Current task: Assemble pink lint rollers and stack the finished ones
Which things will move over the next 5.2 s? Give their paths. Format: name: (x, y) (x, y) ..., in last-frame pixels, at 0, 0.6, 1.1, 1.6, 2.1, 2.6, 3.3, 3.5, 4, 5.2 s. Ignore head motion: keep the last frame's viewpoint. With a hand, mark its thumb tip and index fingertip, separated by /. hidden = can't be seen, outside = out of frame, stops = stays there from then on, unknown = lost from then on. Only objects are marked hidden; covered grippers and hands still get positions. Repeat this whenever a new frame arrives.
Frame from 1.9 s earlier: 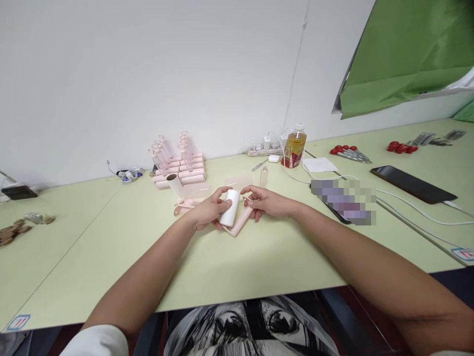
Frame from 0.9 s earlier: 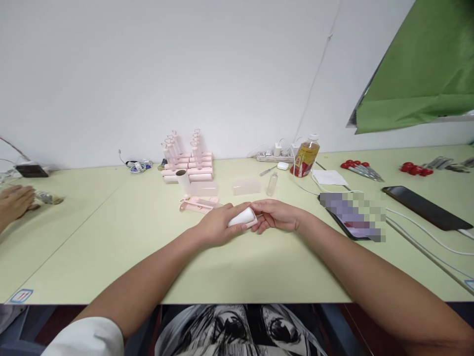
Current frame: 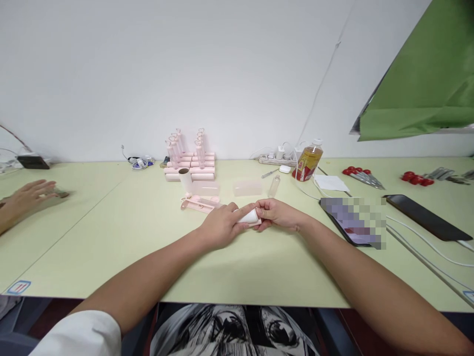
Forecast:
white lint roll: (248, 217) (247, 216) (248, 215) (247, 212) (248, 215) (248, 218) (247, 214) (248, 214) (245, 210) (247, 203)
pink roller frame: (252, 224) (251, 223) (251, 221) (251, 219) (251, 222) (252, 224) (251, 221) (251, 221) (249, 217) (248, 211)
left hand: (250, 224)/(254, 204) (249, 223)/(254, 204) (248, 221)/(253, 202) (246, 220)/(252, 202) (248, 223)/(256, 206) (247, 225)/(255, 209) (244, 223)/(255, 208) (244, 221)/(254, 206) (247, 219)/(249, 200) (248, 242)/(245, 237)
right hand: (254, 211)/(253, 215) (252, 209)/(254, 212) (252, 206)/(254, 212) (249, 216)/(252, 210) (253, 214)/(255, 213) (252, 209)/(257, 213) (251, 213)/(256, 211) (250, 213)/(256, 211) (248, 215)/(245, 205) (288, 194)/(286, 192)

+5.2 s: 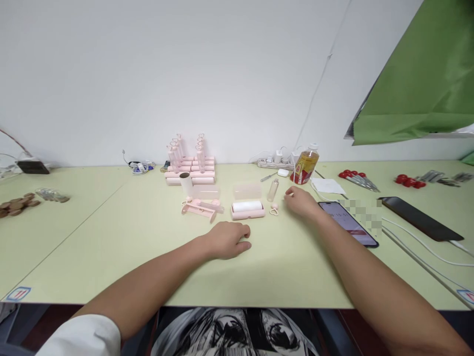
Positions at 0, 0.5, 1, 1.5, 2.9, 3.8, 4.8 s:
white lint roll: (247, 207) (247, 207) (247, 207) (250, 206) (225, 202) (227, 203) (231, 207)
pink roller frame: (248, 215) (248, 215) (248, 215) (251, 213) (233, 204) (236, 206) (240, 210)
clear roller handle: (273, 190) (273, 190) (274, 187) (284, 182) (254, 206) (254, 209) (255, 214)
left hand: (248, 245)/(246, 240) (247, 243)/(246, 237) (247, 243)/(247, 237) (242, 222)/(246, 209) (232, 209)/(230, 194) (236, 208)/(230, 197) (242, 215)/(236, 202)
right hand: (287, 197)/(285, 195) (281, 192)/(280, 191) (268, 192)/(269, 189) (279, 181)/(280, 184) (254, 214)/(250, 206) (254, 214)/(251, 213) (254, 217)/(251, 215)

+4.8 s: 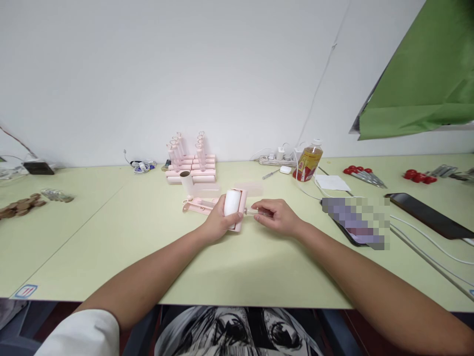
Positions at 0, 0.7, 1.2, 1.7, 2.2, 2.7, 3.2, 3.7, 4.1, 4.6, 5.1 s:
white lint roll: (232, 206) (232, 206) (233, 206) (232, 206) (232, 206) (221, 196) (223, 198) (223, 198) (233, 205) (209, 205) (201, 203)
pink roller frame: (241, 209) (242, 209) (242, 209) (241, 209) (241, 209) (232, 198) (234, 199) (234, 199) (244, 210) (227, 202) (210, 194)
clear roller handle: (256, 213) (255, 213) (256, 213) (256, 213) (255, 213) (252, 199) (253, 202) (254, 198) (259, 211) (255, 210) (244, 209)
pink handle cap with loop: (276, 207) (276, 207) (276, 207) (276, 207) (276, 207) (276, 207) (276, 204) (277, 191) (276, 191) (271, 193) (258, 208)
left hand: (243, 213)/(238, 200) (243, 214)/(237, 202) (243, 214)/(237, 201) (244, 214)/(238, 202) (245, 216)/(238, 203) (235, 202)/(228, 194) (237, 205)/(230, 196) (235, 201)/(228, 194) (250, 222)/(244, 197) (246, 218)/(251, 209) (232, 212)/(238, 208)
right hand: (255, 216)/(252, 214) (256, 216)/(252, 214) (255, 216)/(252, 214) (254, 216)/(252, 214) (253, 216)/(252, 214) (273, 188)/(266, 193) (270, 207)/(275, 207) (271, 192)/(277, 193) (266, 191)/(274, 193) (268, 198)/(269, 187) (258, 212)/(253, 208)

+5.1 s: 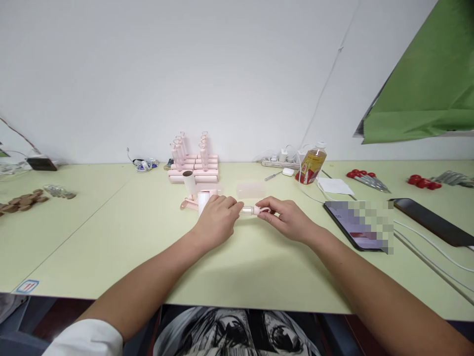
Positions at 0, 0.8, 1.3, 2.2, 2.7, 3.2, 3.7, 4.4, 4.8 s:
white lint roll: (203, 203) (202, 207) (200, 208) (228, 193) (242, 185) (247, 183) (249, 179) stops
pink roller frame: (213, 194) (212, 198) (211, 201) (231, 200) (252, 187) (257, 185) (259, 180) stops
clear roller handle: (246, 210) (245, 214) (244, 215) (248, 210) (268, 191) (272, 189) (274, 186) (273, 185) (270, 186)
pink handle cap with loop: (261, 210) (257, 213) (256, 214) (268, 212) (287, 195) (290, 192) (294, 190) (292, 190) (289, 191)
translucent roller cover: (251, 189) (251, 189) (251, 189) (251, 189) hidden hidden hidden (237, 172) (245, 177)
left hand: (234, 213)/(241, 209) (241, 217)/(240, 215) (240, 217)/(241, 217) (237, 206)/(234, 182) (189, 176)/(182, 150) (231, 192)/(236, 176) (245, 187)/(245, 174) (236, 182)/(232, 166) (247, 189)/(244, 168)
right hand: (261, 214)/(256, 210) (256, 217)/(254, 220) (255, 218)/(252, 220) (257, 216)/(257, 217) (280, 196)/(277, 200) (282, 193)/(280, 197) (286, 190)/(283, 195) (284, 190)/(281, 195) (280, 192)/(280, 197)

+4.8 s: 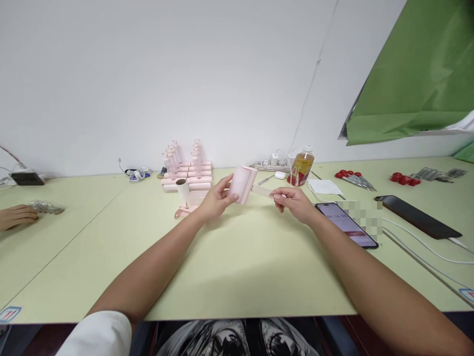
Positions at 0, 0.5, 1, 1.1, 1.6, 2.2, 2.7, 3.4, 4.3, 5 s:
pink roller frame: (249, 186) (255, 171) (243, 175) (240, 171) (238, 167) stops
clear roller handle: (262, 191) (272, 171) (243, 158) (241, 155) (238, 153) stops
pink handle cap with loop: (281, 195) (287, 172) (247, 144) (245, 142) (239, 140) stops
translucent roller cover: (238, 183) (251, 167) (241, 172) (240, 167) (237, 164) stops
white lint roll: (183, 191) (183, 191) (183, 191) (183, 191) (183, 191) (183, 191) (183, 191) (182, 190) (250, 195) (249, 198)
pink roller frame: (203, 215) (203, 215) (203, 215) (203, 215) (203, 215) (199, 217) (202, 221) (208, 228) stops
left hand: (241, 195)/(236, 174) (221, 209)/(219, 188) (212, 216)/(216, 211) (212, 217)/(216, 213) (213, 218)/(219, 215) (192, 207)/(192, 200) (200, 220)/(192, 214) (185, 183)/(178, 170) (221, 210)/(219, 207) (219, 211)/(219, 208)
right hand: (272, 196)/(273, 201) (279, 171)/(278, 171) (242, 150)/(247, 151) (240, 149)/(245, 149) (235, 146)/(239, 147) (242, 169)/(243, 168) (233, 227)/(230, 221) (239, 219)/(236, 214) (253, 199)/(262, 187) (251, 200)/(259, 190)

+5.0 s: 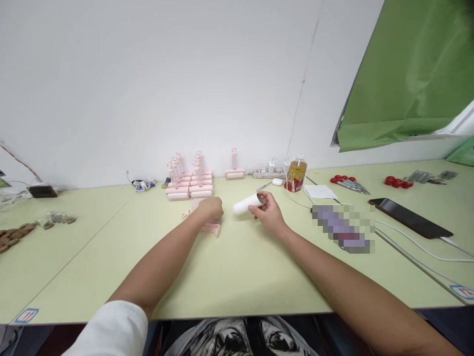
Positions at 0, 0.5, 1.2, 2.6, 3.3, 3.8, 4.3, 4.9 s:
white lint roll: (247, 204) (248, 204) (243, 209) (238, 210) (235, 216) (233, 223) (236, 216) (239, 212)
round pink roll end cap: hidden hidden (209, 209) (219, 210) (221, 208) (223, 213) (228, 206) (229, 204)
left hand: (220, 217)/(220, 214) (219, 210)/(220, 205) (215, 204)/(202, 216) (222, 211)/(216, 201) (223, 212)/(216, 202) (226, 217)/(223, 207) (230, 223)/(223, 196) (197, 209)/(200, 202)
right hand: (249, 205)/(257, 196) (250, 204)/(259, 196) (247, 210)/(255, 203) (244, 214)/(251, 207) (238, 225)/(241, 215) (233, 236)/(229, 224) (236, 227)/(234, 217) (239, 221)/(240, 211)

